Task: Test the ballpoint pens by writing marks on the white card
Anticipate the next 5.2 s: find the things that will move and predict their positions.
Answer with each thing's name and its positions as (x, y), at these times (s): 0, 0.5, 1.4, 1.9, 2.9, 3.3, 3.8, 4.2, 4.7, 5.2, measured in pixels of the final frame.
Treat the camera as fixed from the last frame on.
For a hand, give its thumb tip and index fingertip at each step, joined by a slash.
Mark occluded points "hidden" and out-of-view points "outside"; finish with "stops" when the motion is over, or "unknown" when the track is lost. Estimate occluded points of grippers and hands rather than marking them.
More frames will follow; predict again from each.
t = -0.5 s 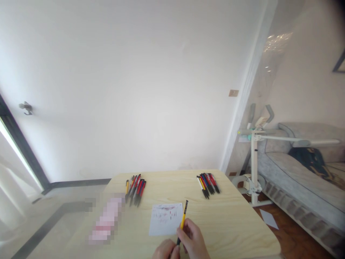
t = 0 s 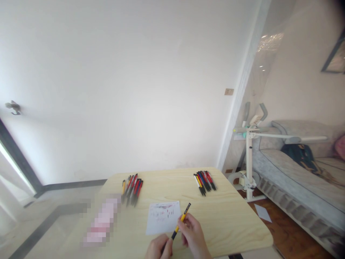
yellow and black ballpoint pen: (181, 222) (181, 225) (184, 228) (185, 229) (183, 228) stops
right hand: (178, 220)/(180, 225) (184, 215)/(183, 219) (196, 209)/(187, 219) (197, 211)/(187, 224) (197, 212)/(190, 223) (196, 212)/(190, 221) (198, 212)/(190, 223) (197, 212)/(190, 223) (196, 212)/(190, 223) (196, 212)/(189, 220)

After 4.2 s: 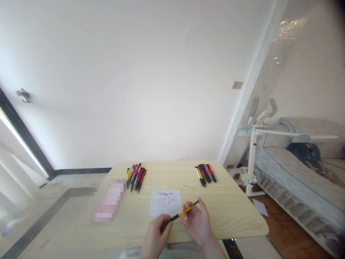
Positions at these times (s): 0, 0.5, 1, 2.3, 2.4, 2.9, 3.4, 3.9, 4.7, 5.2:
yellow and black ballpoint pen: (182, 212) (182, 213) (182, 212) (182, 212) (182, 212) (184, 211) (186, 211) (189, 209) (188, 196) (186, 191)
left hand: (172, 223)/(173, 224) (172, 223)/(173, 224) (171, 224)/(172, 225) (172, 224)/(173, 225) (172, 224)/(173, 225) (172, 223)/(176, 224) (163, 215)/(165, 227) (159, 218)/(161, 207) (162, 222)/(167, 214) (162, 221)/(167, 213)
right hand: (197, 199)/(190, 208) (196, 200)/(190, 208) (196, 199)/(189, 205) (197, 199)/(188, 204) (196, 200)/(187, 204) (176, 215)/(176, 217) (177, 212)/(179, 214) (180, 209)/(180, 210) (177, 191)/(181, 193) (177, 189)/(181, 193)

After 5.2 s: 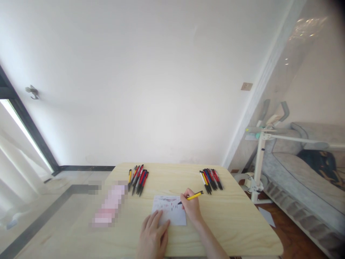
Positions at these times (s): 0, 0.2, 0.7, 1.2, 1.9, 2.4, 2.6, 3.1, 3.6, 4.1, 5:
right hand: (181, 195)/(185, 200) (182, 197)/(186, 201) (182, 198)/(185, 202) (182, 196)/(185, 201) (182, 196)/(185, 202) (182, 195)/(185, 201) (183, 193)/(186, 200) (185, 191)/(188, 189) (186, 190)/(185, 185) (184, 191)/(189, 183) (184, 192)/(190, 182)

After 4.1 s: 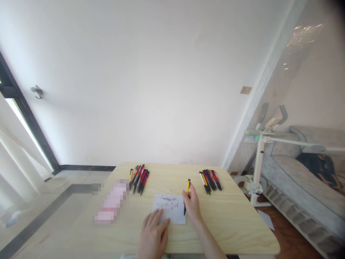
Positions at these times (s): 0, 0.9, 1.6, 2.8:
yellow and black ballpoint pen: (187, 196) (187, 197) (189, 198) (195, 199)
right hand: (184, 191)/(188, 183) (184, 191)/(190, 182) (188, 188)/(186, 187) (199, 188)/(196, 186)

